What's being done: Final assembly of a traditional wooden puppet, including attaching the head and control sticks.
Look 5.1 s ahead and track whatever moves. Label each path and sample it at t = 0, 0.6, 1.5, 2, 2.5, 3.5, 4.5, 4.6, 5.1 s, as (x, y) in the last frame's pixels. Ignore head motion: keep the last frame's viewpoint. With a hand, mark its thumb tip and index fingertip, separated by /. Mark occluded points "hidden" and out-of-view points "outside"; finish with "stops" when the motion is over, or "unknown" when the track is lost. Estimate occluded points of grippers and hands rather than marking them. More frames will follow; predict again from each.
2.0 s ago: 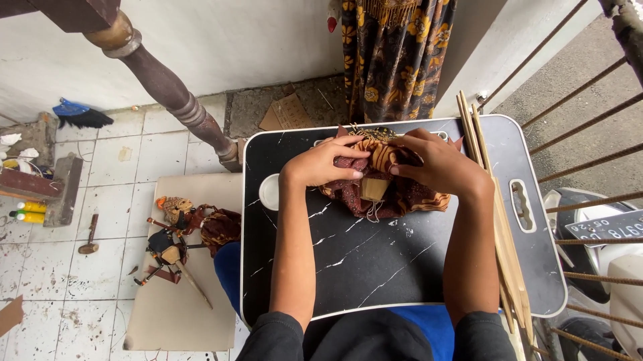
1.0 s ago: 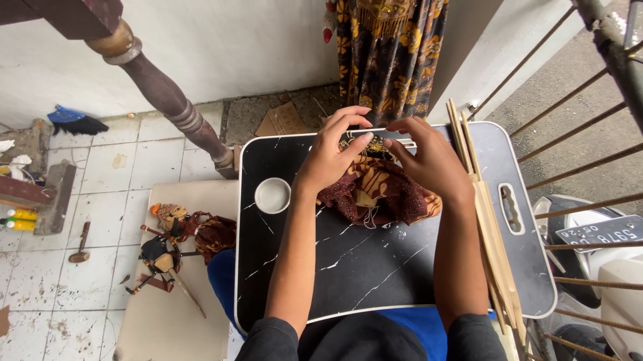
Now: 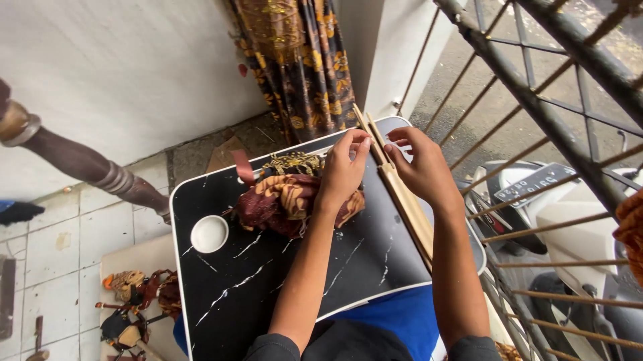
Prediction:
painted puppet head with orange crown: hidden hidden hidden outside outside outside outside outside (493, 180)
left hand: (368, 140)/(369, 138) (396, 155)/(395, 152) (491, 132)/(492, 131) outside outside outside outside outside (455, 221)/(448, 168)
right hand: (387, 146)/(389, 136) (402, 177)/(403, 166) (535, 146)/(552, 127) outside outside outside outside outside (494, 238)/(589, 194)

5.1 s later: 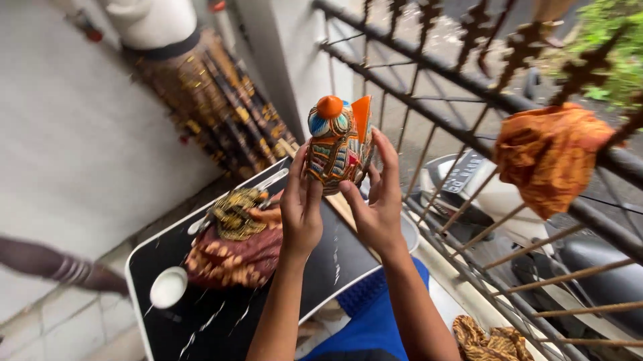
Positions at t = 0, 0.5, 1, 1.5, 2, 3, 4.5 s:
painted puppet head with orange crown: (336, 146) (218, 209) (140, 266) (137, 280) (149, 278) (160, 276) (176, 269)
left hand: (315, 180)/(302, 147) (196, 253)/(177, 223) (103, 318)/(79, 295) (121, 309)/(93, 299) (106, 304)/(92, 293) (112, 302)/(98, 287) (96, 287)/(95, 268)
right hand: (339, 181)/(378, 132) (209, 246)/(226, 191) (122, 309)/(128, 249) (113, 300)/(111, 260) (123, 293)/(122, 256) (132, 288)/(125, 262) (133, 271)/(122, 255)

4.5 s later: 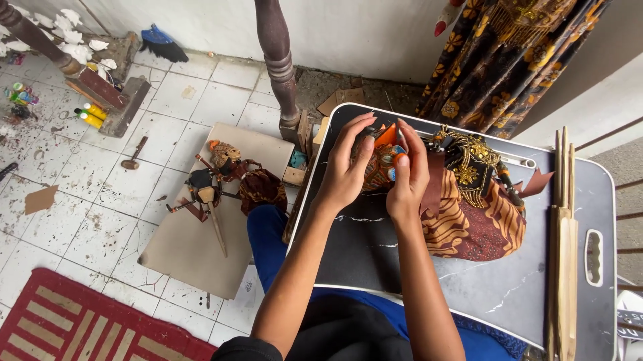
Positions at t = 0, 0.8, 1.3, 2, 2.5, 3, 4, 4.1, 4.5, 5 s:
puppet body in batik costume: (470, 201) (470, 201) (470, 201) (470, 201) (470, 201) (470, 201) (470, 201) (470, 201) (464, 194) (476, 180)
long tapered wooden rod: (556, 246) (556, 246) (556, 246) (556, 246) (563, 231) (565, 214) (482, 205) (482, 206) (498, 218) (511, 219)
left hand: (370, 139)/(375, 118) (502, 168)/(510, 158) outside (613, 215)/(611, 214) (611, 209)/(611, 203) (600, 197)/(605, 188) (462, 195)/(481, 192) (457, 210)/(476, 199) (458, 207)/(471, 201) (494, 141)/(487, 142)
right hand: (404, 153)/(402, 127) (517, 186)/(532, 164) outside (601, 233)/(626, 220) (561, 231)/(595, 215) (549, 214)/(558, 209) (479, 201)/(497, 190) (478, 203)/(496, 193) (493, 218)/(514, 203) (498, 230)/(515, 206)

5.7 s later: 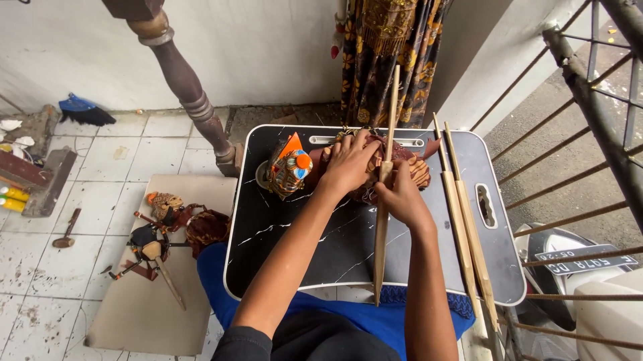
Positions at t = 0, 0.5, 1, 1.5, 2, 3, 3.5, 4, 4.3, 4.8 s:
puppet body in batik costume: (374, 163) (374, 165) (379, 162) (384, 160) (385, 160) (382, 167) (386, 169) (386, 165) (385, 159) (382, 135)
long tapered wooden rod: (385, 183) (390, 197) (397, 206) (399, 201) (403, 207) (402, 273) (399, 298) (400, 293) (403, 270) (399, 216)
left hand: (365, 178)/(377, 146) (376, 162)/(372, 134) (377, 153)/(373, 128) (380, 154)/(375, 128) (377, 156)/(375, 128) (383, 183)/(385, 152) (387, 191)/(401, 173) (382, 176)/(389, 163) (386, 173)/(390, 160) (384, 136)/(382, 119)
right hand: (379, 185)/(388, 168) (377, 203)/(387, 168) (385, 206)/(391, 174) (388, 182)/(387, 183) (392, 168)/(400, 135) (392, 235)/(399, 199) (391, 255)/(401, 216) (392, 262)/(395, 221) (394, 247)/(395, 206) (390, 204)/(392, 166)

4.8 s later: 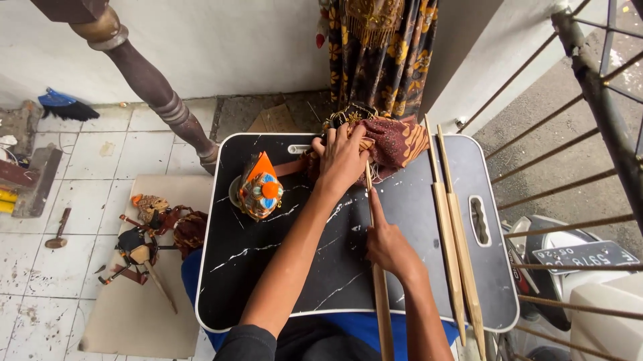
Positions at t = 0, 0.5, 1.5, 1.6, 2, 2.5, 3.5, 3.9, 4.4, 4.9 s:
puppet body in batik costume: (368, 145) (371, 137) (377, 143) (377, 146) (377, 150) (375, 166) (366, 194) (361, 199) (360, 200) (357, 205)
long tapered wooden rod: (377, 256) (379, 231) (387, 226) (387, 226) (371, 203) (356, 220) (345, 263) stops
left hand: (367, 152)/(364, 133) (365, 139)/(358, 110) (373, 152)/(368, 116) (371, 153)/(364, 106) (377, 177)/(374, 115) (384, 146)/(370, 129) (384, 163)/(364, 149) (370, 155)/(351, 137) (374, 165)/(344, 128) (368, 169)/(350, 140)
right hand: (370, 235)/(373, 190) (375, 218)/(375, 175) (369, 201)/(388, 189) (376, 215)/(381, 214) (356, 185)/(356, 192) (356, 204)/(352, 192) (363, 251)/(364, 257) (367, 188)/(379, 162) (372, 188)/(381, 158) (366, 215)/(377, 167)

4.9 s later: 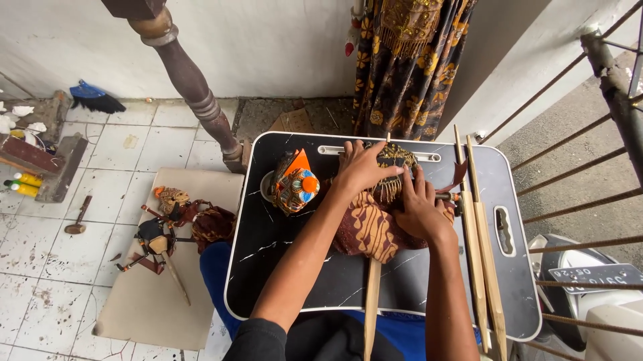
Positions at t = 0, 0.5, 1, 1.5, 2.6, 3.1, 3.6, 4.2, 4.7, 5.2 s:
painted puppet head with orange crown: (294, 186) (294, 186) (294, 186) (294, 186) (309, 157) (375, 91) (398, 74) (413, 75) (414, 70) (410, 75)
left hand: (402, 170)/(384, 142) (397, 173)/(381, 144) (393, 138)/(383, 124) (315, 140)/(308, 116) (301, 165)/(299, 132) (376, 130)/(362, 76) (410, 83)/(393, 67) (409, 93)/(396, 67) stops
right hand: (393, 215)/(406, 170) (391, 216)/(400, 169) (411, 165)/(417, 143) (323, 197)/(318, 159) (297, 175)/(310, 132) (377, 78)/(398, 44) (392, 86)/(414, 50) (421, 77)/(436, 59) (416, 81)/(436, 57) (416, 83)/(431, 61)

